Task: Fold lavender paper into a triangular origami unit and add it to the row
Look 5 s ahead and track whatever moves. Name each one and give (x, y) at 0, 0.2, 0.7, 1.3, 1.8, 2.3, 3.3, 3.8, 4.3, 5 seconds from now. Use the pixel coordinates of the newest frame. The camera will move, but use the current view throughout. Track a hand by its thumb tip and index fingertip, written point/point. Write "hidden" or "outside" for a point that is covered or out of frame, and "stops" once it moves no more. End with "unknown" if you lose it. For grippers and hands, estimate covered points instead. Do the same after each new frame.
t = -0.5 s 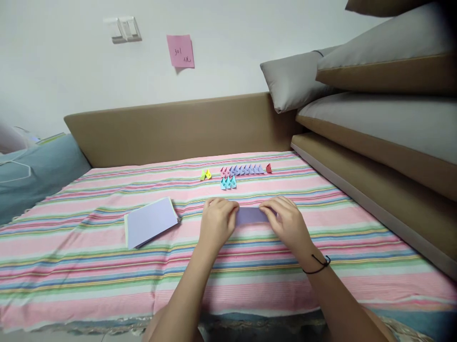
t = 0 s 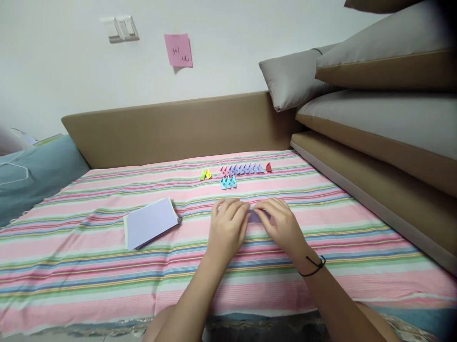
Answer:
folded lavender paper sheet: (253, 216) (251, 216) (249, 203) (243, 204) (252, 214) (254, 220) (254, 223) (254, 216) (249, 229) (248, 227)
left hand: (245, 214)/(249, 207) (242, 212)/(247, 212) (232, 200)/(237, 205) (243, 207)/(243, 217) (248, 212)/(239, 201) (239, 209)/(245, 209) (254, 217)/(248, 211) (263, 225)/(257, 217) (249, 214)/(247, 218) (247, 209)/(247, 212)
right hand: (258, 210)/(255, 213) (259, 210)/(255, 213) (267, 200)/(266, 201) (265, 209)/(260, 199) (262, 205)/(260, 207) (266, 205)/(263, 207) (259, 206)/(260, 207) (259, 209)/(257, 210) (254, 218)/(251, 222) (255, 214)/(251, 218)

